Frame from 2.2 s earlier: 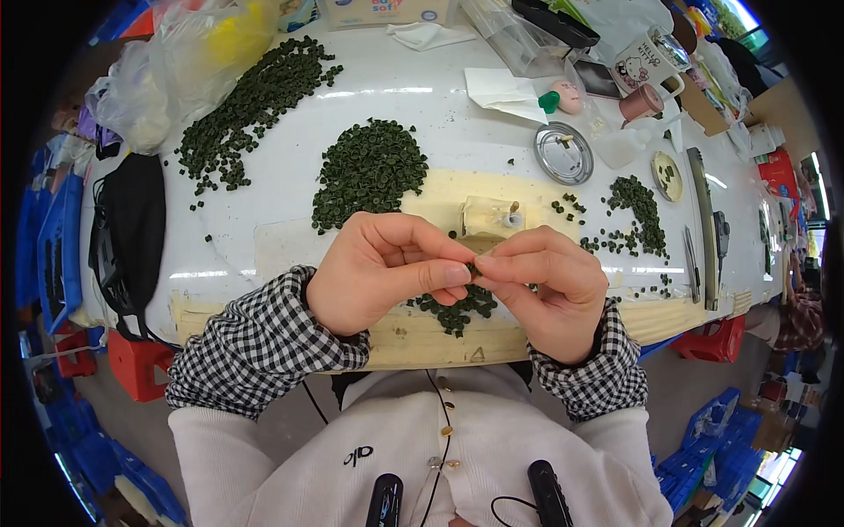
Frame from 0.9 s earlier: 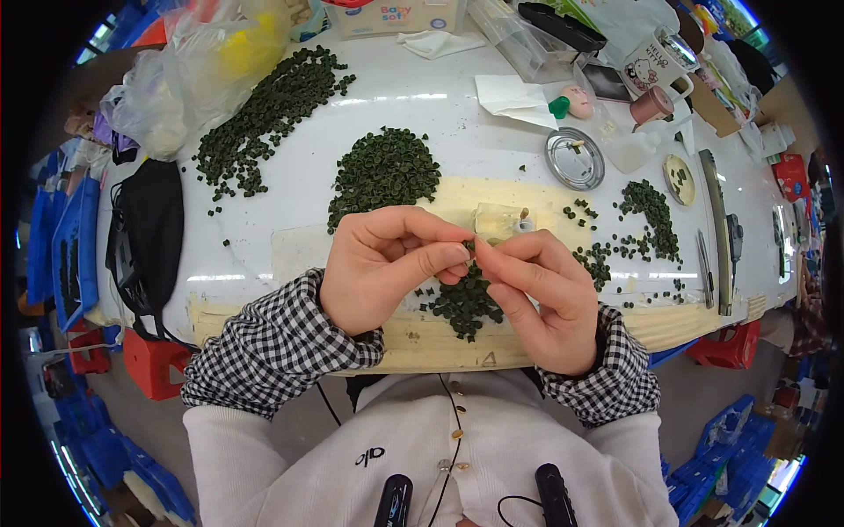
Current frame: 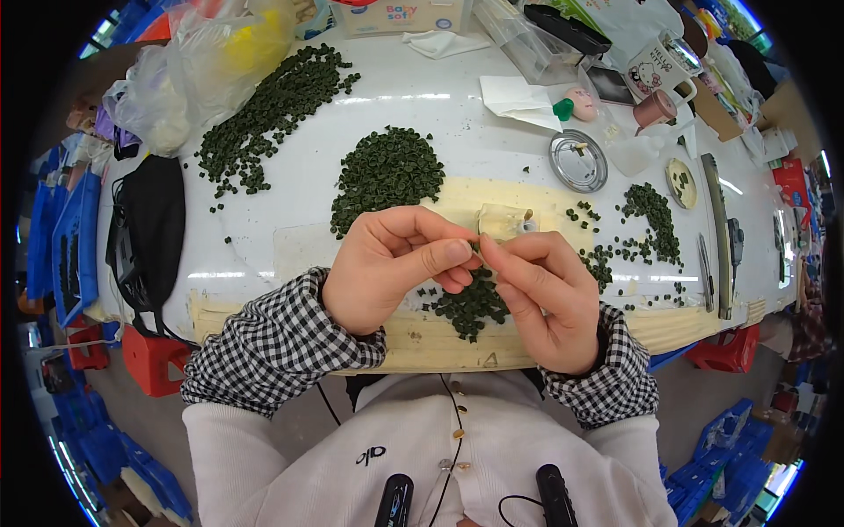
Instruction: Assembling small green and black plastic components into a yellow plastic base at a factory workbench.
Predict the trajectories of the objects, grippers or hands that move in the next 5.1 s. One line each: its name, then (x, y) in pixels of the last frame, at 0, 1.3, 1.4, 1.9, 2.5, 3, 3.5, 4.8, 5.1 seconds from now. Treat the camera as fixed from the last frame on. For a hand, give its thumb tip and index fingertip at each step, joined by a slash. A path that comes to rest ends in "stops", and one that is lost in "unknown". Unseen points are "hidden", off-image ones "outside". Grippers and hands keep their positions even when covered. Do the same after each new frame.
left hand: (455, 247)/(466, 244) (447, 255)/(468, 230) (451, 254)/(470, 225) (452, 251)/(469, 229) (447, 252)/(468, 237) (451, 251)/(465, 233) (451, 251)/(465, 233) (455, 262)/(472, 246) (453, 260)/(470, 239)
right hand: (502, 285)/(485, 240) (512, 296)/(481, 239) (510, 297)/(481, 239) (507, 295)/(482, 242) (509, 295)/(482, 245) (504, 294)/(488, 239) (534, 225)/(541, 209) (550, 215)/(564, 209) (546, 235)/(548, 213)

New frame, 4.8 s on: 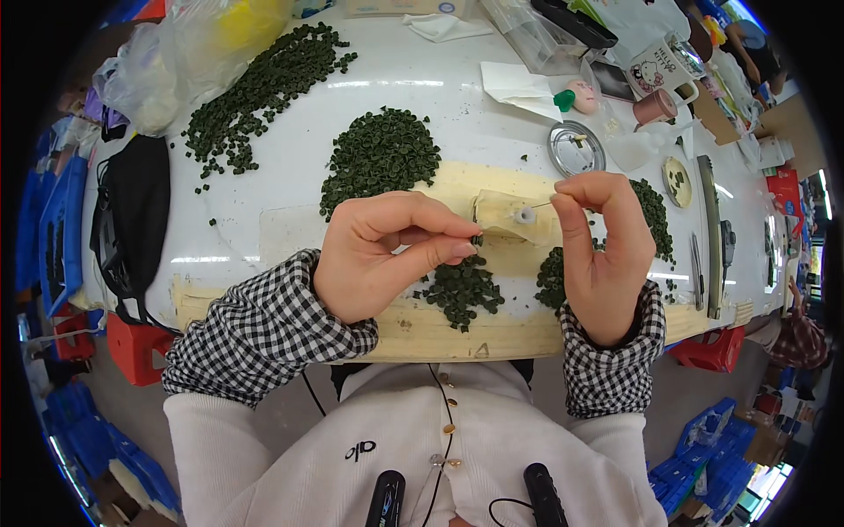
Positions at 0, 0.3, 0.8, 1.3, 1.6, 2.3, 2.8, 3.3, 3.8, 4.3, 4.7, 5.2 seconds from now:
left hand: (451, 248)/(469, 233) (450, 246)/(468, 225) (449, 243)/(470, 223) (444, 245)/(465, 231) (450, 248)/(465, 238) (399, 198)/(405, 186) (418, 212)/(423, 206) (451, 240)/(468, 224) (447, 247)/(461, 226) (450, 254)/(465, 231) (450, 253)/(463, 233) (455, 256)/(464, 240)
right hand: (551, 204)/(566, 199) (546, 225)/(550, 202) (501, 277)/(484, 234) (497, 278)/(475, 237) (551, 254)/(546, 221) (538, 295)/(537, 284) (535, 293)/(540, 285) (529, 260)/(530, 240) (504, 258)/(495, 229) (500, 250)/(497, 230) (500, 251)/(499, 234) (496, 253)/(500, 239)

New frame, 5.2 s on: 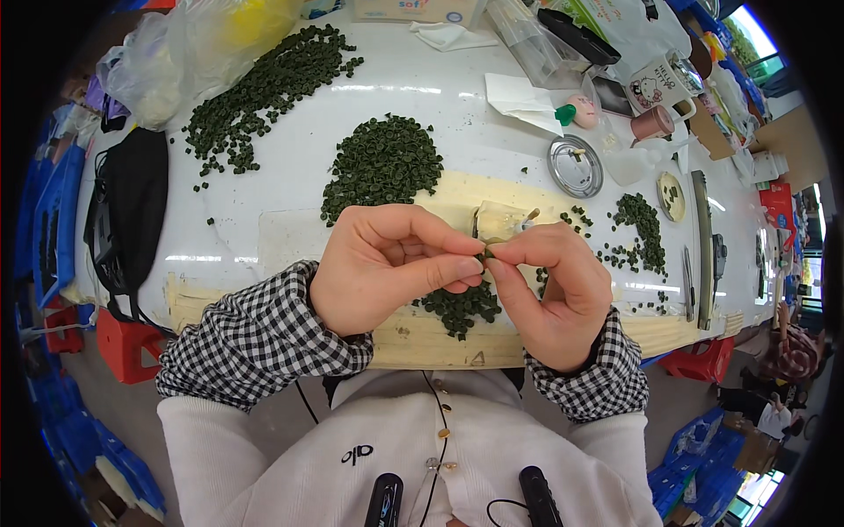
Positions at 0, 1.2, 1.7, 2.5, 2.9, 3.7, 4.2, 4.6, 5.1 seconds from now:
needle applicator with tan handle: (533, 213) (533, 213) (533, 213) (533, 213) (533, 213) (533, 213) (533, 213) (533, 213) (571, 225)
small dark green plastic piece: (481, 257) (472, 237) (471, 239) (470, 240) stops
left hand: (459, 266)/(467, 250) (445, 248)/(456, 229) stops
right hand: (498, 264)/(503, 251) (489, 274)/(477, 238) (489, 275)/(476, 240) (489, 275)/(477, 239) (530, 294)/(515, 279) (787, 433)/(704, 479) (772, 469)/(688, 495) (601, 237)/(601, 228) (580, 234)/(592, 226)

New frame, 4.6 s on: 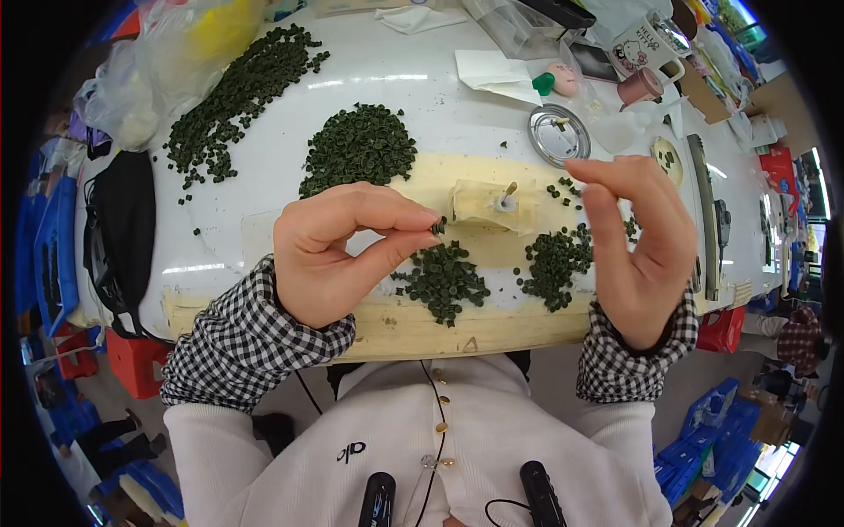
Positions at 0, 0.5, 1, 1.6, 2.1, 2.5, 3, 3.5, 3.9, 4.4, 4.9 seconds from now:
needle applicator with tan handle: (510, 190) (552, 197) (488, 234) (525, 193) (509, 191) stops
small dark green plastic piece: (438, 228) (441, 223) (453, 238) (450, 236) (448, 220) (441, 213) (441, 219) (441, 218) (425, 193) (437, 181) (415, 252)
left hand: (411, 242)/(423, 224) (417, 238)/(429, 220) (430, 249)/(446, 228) (422, 249)/(437, 230) (422, 237)/(435, 215) (415, 232)/(424, 209) (417, 233)/(430, 213) (417, 233)/(433, 213) (406, 211)/(411, 190) (422, 198)/(423, 182) (402, 254)/(407, 241)
right hand: (586, 209)/(585, 198) (565, 207)/(576, 197) (504, 226)/(501, 210) (541, 189)/(548, 181) (539, 205)/(541, 174) (482, 252)/(449, 200) (477, 258)/(439, 213) (477, 259)/(438, 217) (479, 278)/(451, 240) outside (668, 469)/(674, 463)

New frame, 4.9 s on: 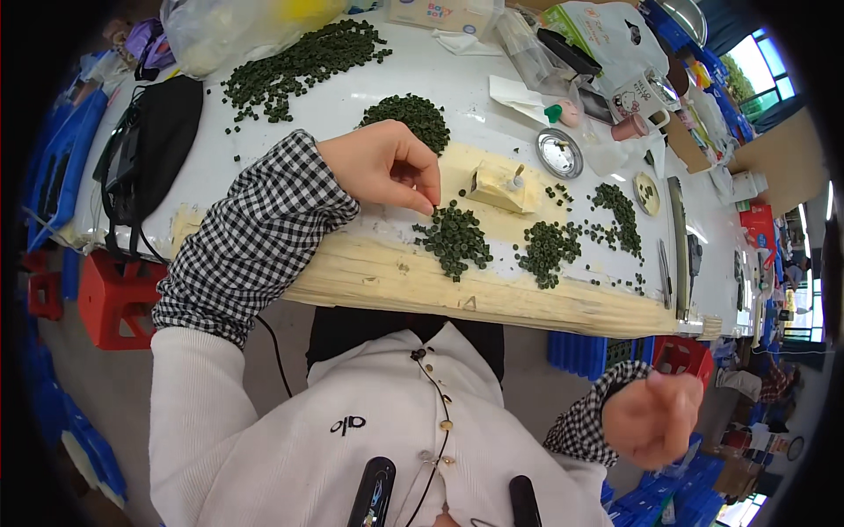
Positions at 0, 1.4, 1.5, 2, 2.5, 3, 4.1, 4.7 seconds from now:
small dark green plastic piece: hidden hidden hidden (488, 172) (482, 195) (484, 199) (477, 186) (478, 185)
left hand: (425, 209)/(429, 201) (438, 143)/(438, 136) (440, 143)/(444, 134) (477, 173)/(494, 170) (469, 196)/(484, 189) (466, 198)/(478, 191) (458, 187)/(471, 179) (454, 193)/(471, 177)
right hand: (663, 399)/(669, 382) (519, 257)/(526, 242) (519, 257)/(525, 244) (545, 227)/(550, 214) (503, 201)/(508, 189) (494, 206)/(494, 192) (480, 216)/(481, 177) (484, 213)/(483, 176)

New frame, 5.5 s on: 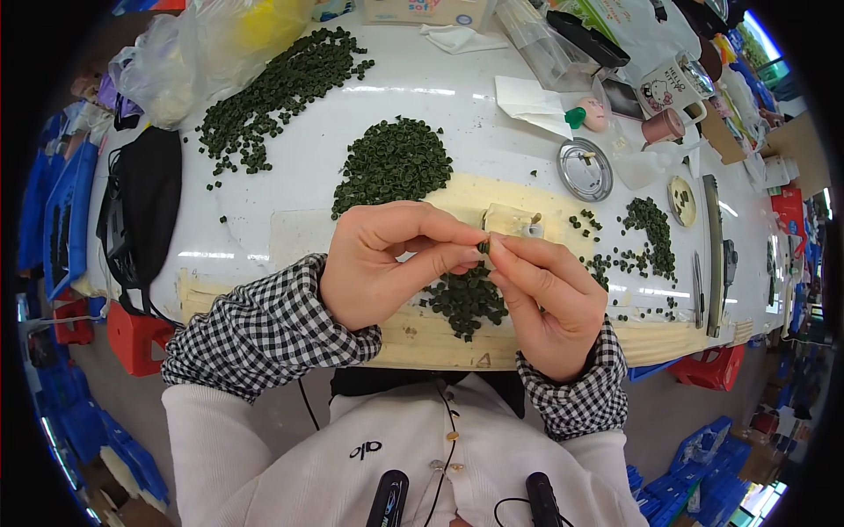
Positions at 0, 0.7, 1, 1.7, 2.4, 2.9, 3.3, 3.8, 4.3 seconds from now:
needle applicator with tan handle: (535, 219) (529, 217) (604, 251) (569, 234) (537, 220) stops
right hand: (498, 278)/(490, 244) (542, 226)/(549, 211) (592, 243)/(605, 235) unknown

